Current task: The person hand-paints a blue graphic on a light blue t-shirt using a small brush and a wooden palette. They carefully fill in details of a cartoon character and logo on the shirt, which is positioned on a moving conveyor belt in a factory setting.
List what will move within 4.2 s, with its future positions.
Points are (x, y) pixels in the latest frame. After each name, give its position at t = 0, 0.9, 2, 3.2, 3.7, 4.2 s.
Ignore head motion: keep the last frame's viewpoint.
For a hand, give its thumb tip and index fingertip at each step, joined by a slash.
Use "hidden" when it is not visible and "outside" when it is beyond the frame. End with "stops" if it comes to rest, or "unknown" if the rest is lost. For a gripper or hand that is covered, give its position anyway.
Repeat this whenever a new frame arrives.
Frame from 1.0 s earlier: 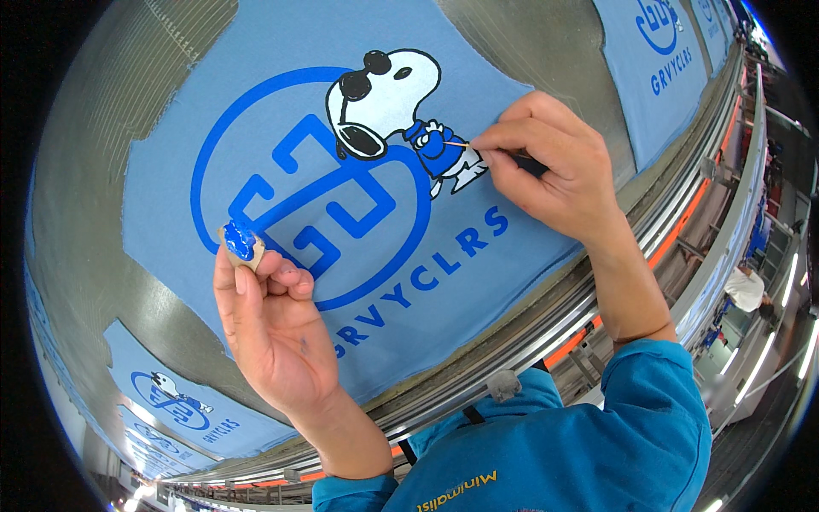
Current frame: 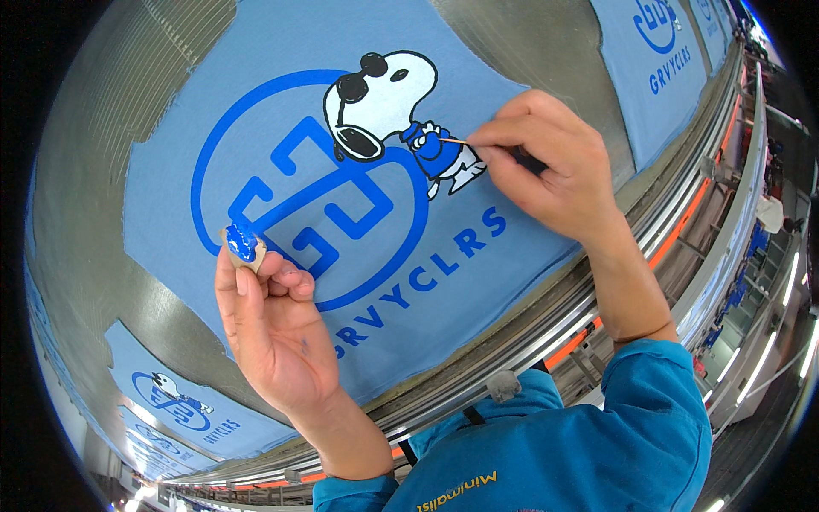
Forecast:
thin wooden paint stick: (462, 142) (474, 136) (473, 136) (442, 215) (442, 216) (486, 147)
small tan palette strip with blue paint: (243, 247) (246, 243) (260, 245) (380, 229) stops
left hand: (232, 282)/(230, 231) (235, 285)/(232, 231) (241, 283)/(238, 229) (362, 249)/(359, 222) (363, 249)/(357, 224) (355, 253)/(347, 222)
right hand: (494, 149)/(480, 138) (498, 148)/(486, 135) (498, 148)/(486, 137) (470, 219)/(459, 211) (469, 218)/(461, 213) (514, 155)/(502, 143)

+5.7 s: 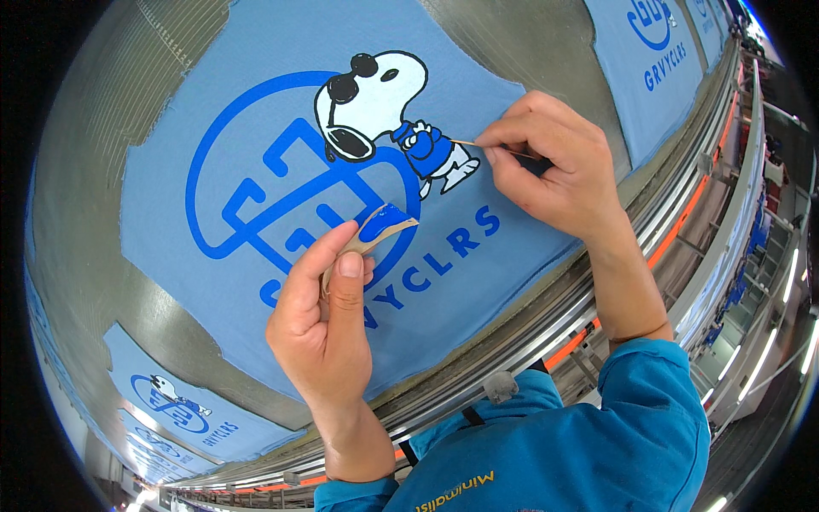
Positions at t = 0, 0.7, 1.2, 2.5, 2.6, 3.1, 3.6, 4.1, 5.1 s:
thin wooden paint stick: (476, 145) (478, 145) (482, 150) (481, 148) (484, 151) (466, 194) (507, 105) (322, 240) (190, 379)
small tan palette strip with blue paint: hidden (376, 231) (377, 232) (380, 231) (382, 232) (380, 233) (379, 232) (321, 318) (181, 404)
right hand: (499, 151)/(489, 141) (501, 153)/(490, 142) (502, 155)/(493, 146) (502, 157)/(493, 148) (504, 157)/(493, 149) (488, 199)/(478, 187) (510, 125)/(505, 105) (514, 82)/(506, 67) (198, 382)/(192, 384)

